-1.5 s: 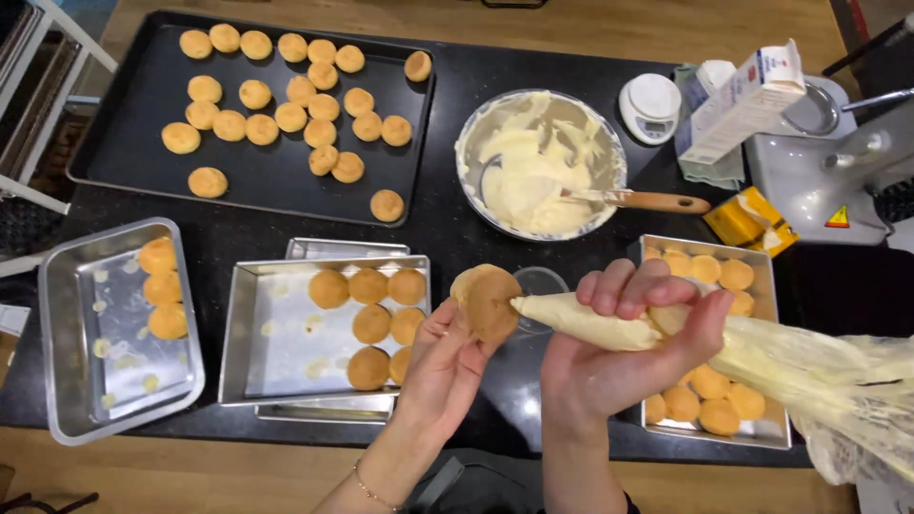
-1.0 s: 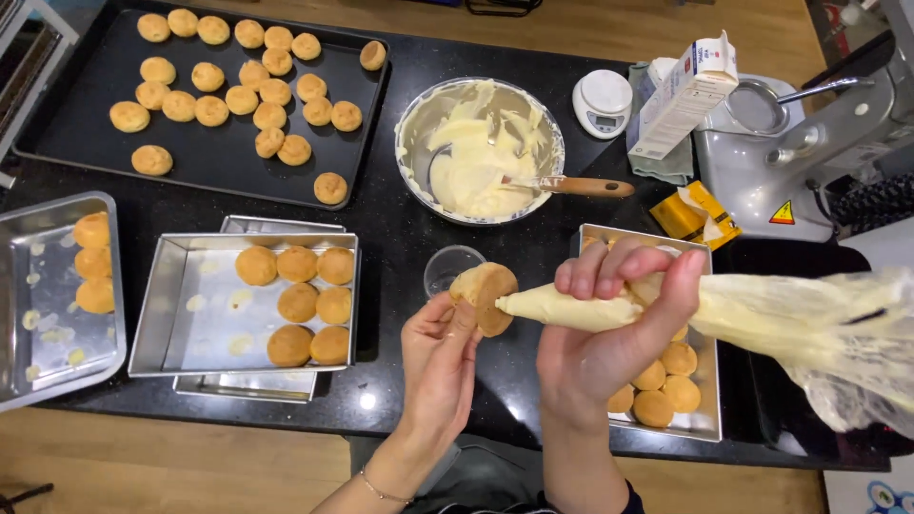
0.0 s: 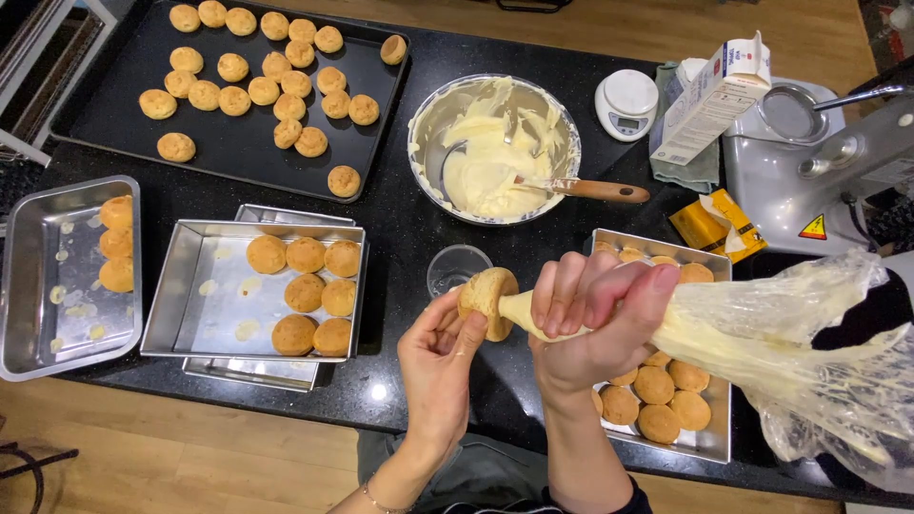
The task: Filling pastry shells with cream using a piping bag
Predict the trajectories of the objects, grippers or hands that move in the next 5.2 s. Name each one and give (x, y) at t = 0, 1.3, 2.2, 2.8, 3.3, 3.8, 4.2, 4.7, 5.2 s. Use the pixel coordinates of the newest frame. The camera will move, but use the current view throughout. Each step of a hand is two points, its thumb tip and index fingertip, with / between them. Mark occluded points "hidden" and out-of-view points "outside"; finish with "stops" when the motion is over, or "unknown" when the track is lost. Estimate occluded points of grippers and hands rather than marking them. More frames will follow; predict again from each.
plastic piping bag of cream: (685, 317) (631, 289) (615, 259) (396, 225) (463, 259) (335, 211) (434, 188) (474, 244) (490, 228)
round golden pastry shell: (487, 303) (459, 297) (461, 299) (273, 282) (258, 295) stops
left hand: (482, 317)/(471, 287) (457, 316)/(451, 263) (491, 336)/(446, 263) (231, 276)/(276, 250) (271, 296)/(246, 274) (334, 211)/(388, 206) (473, 241)/(484, 222) (501, 268)/(512, 228) (454, 261)/(451, 267)
right hand: (670, 270)/(597, 320) (624, 256)/(532, 241) (605, 235)/(545, 286) (392, 207)/(355, 257) (455, 228)/(433, 261) (412, 298)/(402, 275) (441, 287)/(452, 253) (486, 217)/(490, 225) (534, 214)/(519, 230)

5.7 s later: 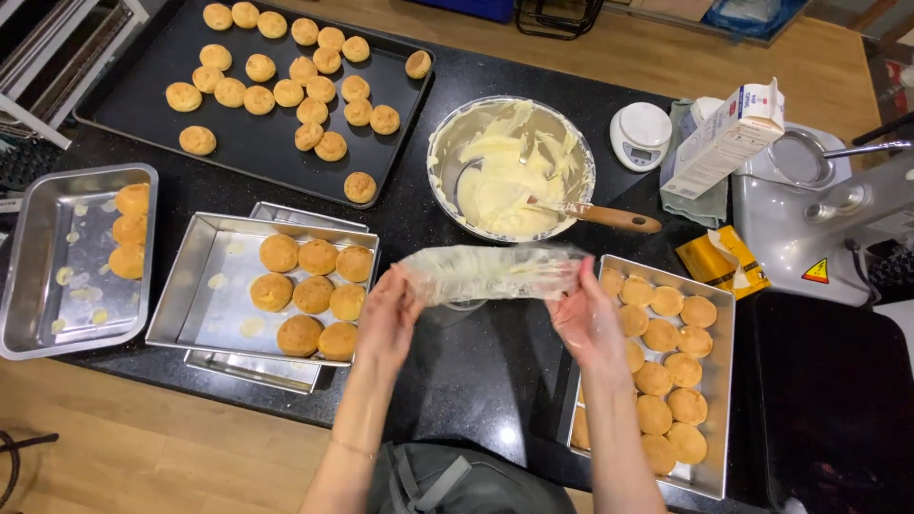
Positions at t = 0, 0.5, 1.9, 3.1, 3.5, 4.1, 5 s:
plastic piping bag of cream: (488, 274) (463, 278) (483, 317) stops
steel mixing bowl of cream: (511, 170) (511, 170) (511, 170) (358, 147) (263, 146) (382, 171) (380, 196)
wooden-handled spatula: (583, 211) (583, 211) (576, 214) (543, 307) (593, 324) (549, 297) (579, 239)
left hand: (402, 273)/(409, 268) (417, 240)/(432, 243) (410, 103)/(414, 139) (106, 190)/(224, 202) outside/(129, 292) (138, 265)/(277, 278) (297, 234)/(272, 276)
right hand: (586, 259)/(567, 262) (509, 272)/(499, 271) (576, 220)/(618, 211) (630, 352)/(658, 305) (670, 334)/(708, 317) (564, 305)/(620, 315) (678, 264)/(705, 223)

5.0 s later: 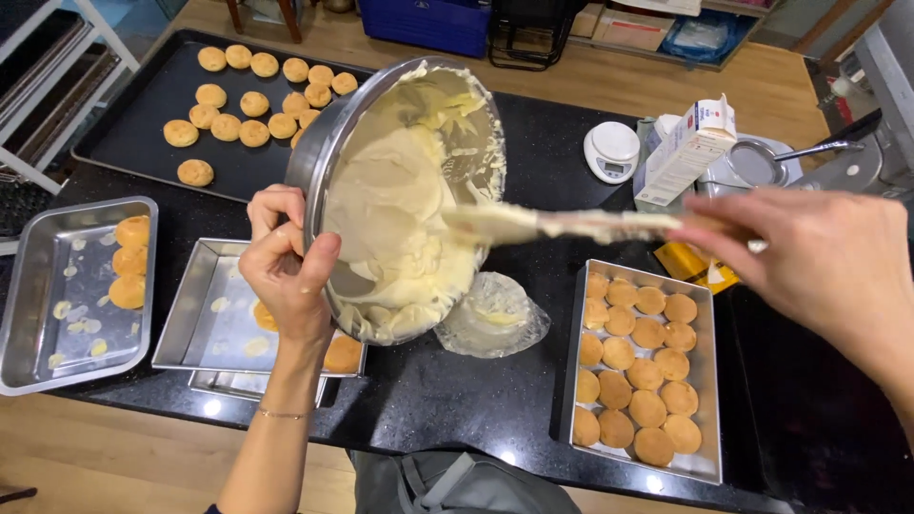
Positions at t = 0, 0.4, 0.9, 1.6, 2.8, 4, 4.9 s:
steel mixing bowl of cream: (400, 200) (448, 190) (440, 175) (438, 189) (454, 169) (460, 178) (464, 190)
wooden-handled spatula: (586, 224) (588, 125) (574, 194) (577, 266) (576, 259) (559, 328) (634, 334)
left hand: (337, 229)/(310, 272) (376, 219)/(334, 251) (360, 201)/(330, 239) (376, 215)/(342, 253) (375, 199)/(355, 232) (371, 158)/(389, 158) (395, 295)/(413, 285)
right hand: (673, 242)/(692, 206) (646, 138)/(678, 100) (619, 202)/(644, 174) (653, 281)/(664, 244) (633, 289)/(640, 262) (634, 388)/(642, 358) (697, 415)/(699, 385)

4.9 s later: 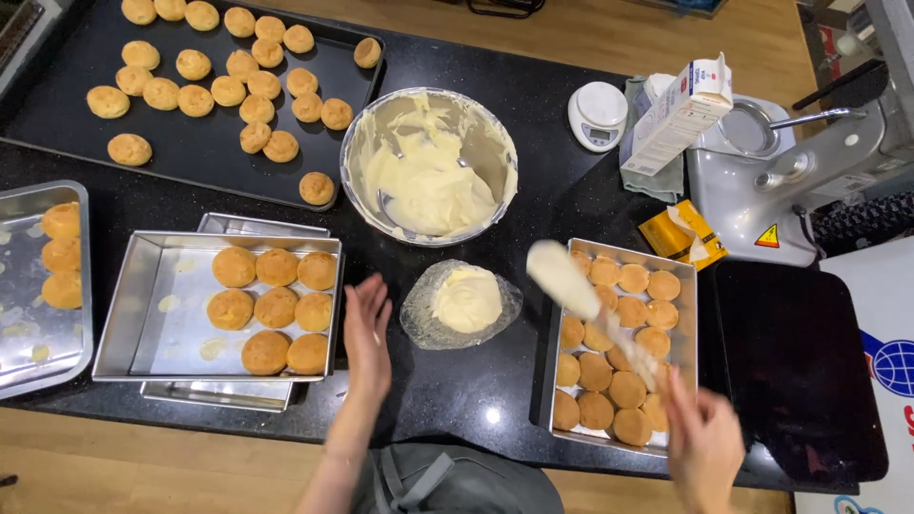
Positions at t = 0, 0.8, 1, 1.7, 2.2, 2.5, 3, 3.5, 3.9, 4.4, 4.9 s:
plastic piping bag of cream: (461, 303) (461, 303) (457, 302) (448, 258) (462, 73) (477, 34) (453, 111) (415, 104) (452, 164) (293, 235) (424, 269)
wooden-handled spatula: (607, 323) (506, 217) stops
left hand: (352, 292)/(374, 277) (386, 324)/(405, 328) (381, 315)/(401, 321) (326, 226)/(322, 202) (449, 73)/(423, 26) (540, 55)/(538, 31) (468, 0)/(475, 48) (428, 73)/(397, 100) (232, 146)/(280, 103) outside/(67, 265) (245, 127)/(246, 135)
right hand: (667, 401)/(670, 373) (553, 325)/(515, 335) (525, 299)/(505, 309) (597, 230)/(561, 247) (710, 12)/outside (417, 89)/(423, 57) (466, 41)/(444, 31) (408, 114)/(450, 73) (448, 168)/(454, 156) (298, 227)/(324, 209) (484, 275)/(474, 269)

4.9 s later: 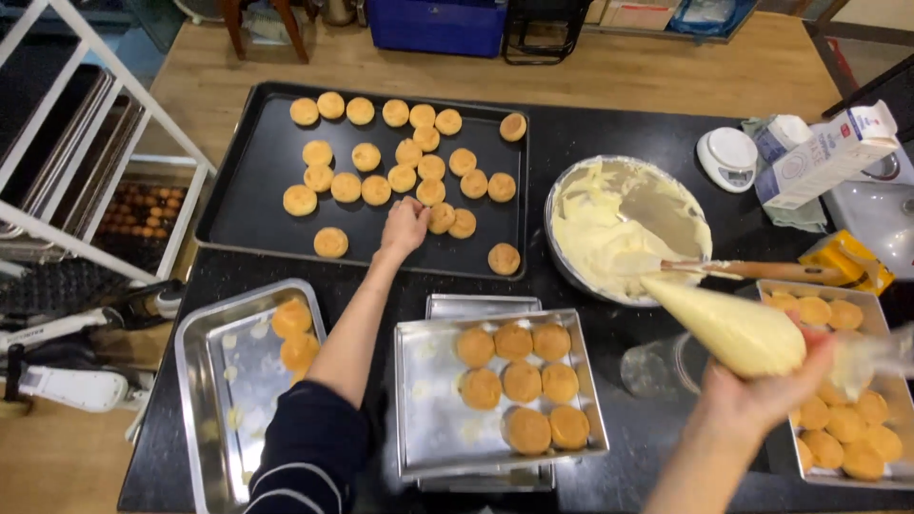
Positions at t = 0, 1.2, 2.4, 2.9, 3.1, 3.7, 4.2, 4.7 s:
plastic piping bag of cream: (750, 336) (659, 426) (671, 427) (670, 423) (675, 421) (682, 409) (671, 418) (696, 402)
round golden pastry shell: (430, 191) (466, 353) (479, 381) (491, 383) (498, 384) (511, 380) (508, 392) (532, 369)
left hand: (429, 207)/(423, 214) (459, 360)/(474, 331) (448, 381)/(499, 348) (452, 380)/(515, 353) (455, 381)/(518, 352) (477, 371)/(508, 335) (474, 362)/(507, 349) (497, 347)/(540, 330)
right hand: (830, 337)/(806, 331) (785, 453)/(704, 437) (820, 436)/(742, 455) (814, 426)/(725, 448) (819, 418)/(741, 450) (827, 419)/(744, 409) (798, 410)/(727, 429) (836, 416)/(752, 381)

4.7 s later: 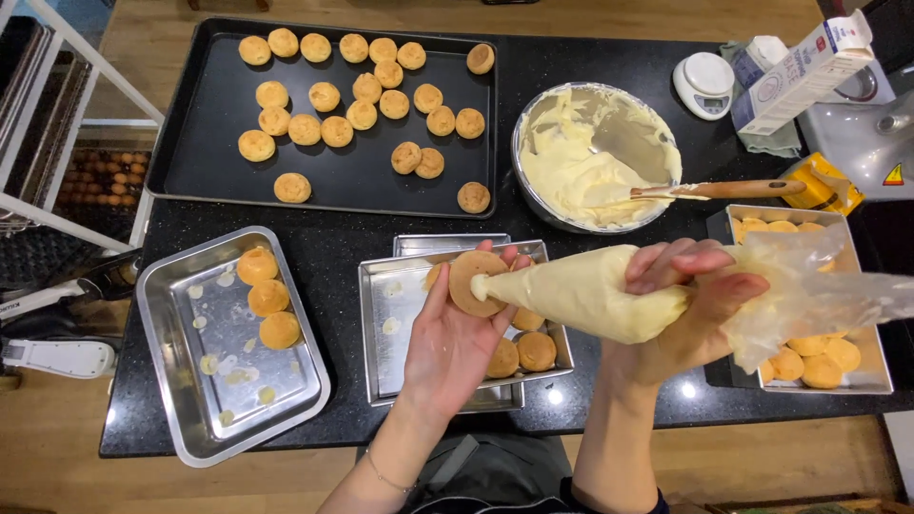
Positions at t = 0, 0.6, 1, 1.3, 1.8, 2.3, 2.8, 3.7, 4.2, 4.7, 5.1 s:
plastic piping bag of cream: (628, 293) (722, 259) (712, 260) (714, 254) (689, 271) (646, 258) (613, 250) (562, 323) (560, 312) (564, 307) (566, 303)
round golden pastry shell: (478, 283) (491, 168) (527, 133) (510, 156) (441, 336) (454, 359) stops
round golden pastry shell: (291, 187) (291, 187) (291, 187) (291, 187) (291, 187) (291, 187) (300, 171) (420, 297) stops
left hand: (445, 265)/(489, 247) (468, 156)/(500, 154) (535, 148)/(529, 120) (512, 174)/(516, 145) (461, 334)/(438, 315) (417, 289)/(414, 299) (311, 171)/(286, 159) (397, 306)/(423, 297) (403, 306)/(427, 281) (401, 302)/(423, 270) (397, 302)/(420, 264)
right hand: (754, 288)/(681, 267) (837, 311)/(782, 268) (823, 291)/(769, 265) (837, 263)/(783, 253) (786, 248)/(755, 261) (740, 219)/(706, 245) (709, 211)/(666, 238) (710, 349)/(625, 321) (695, 321)/(613, 325) (700, 309)/(627, 318) (709, 298)/(634, 310)

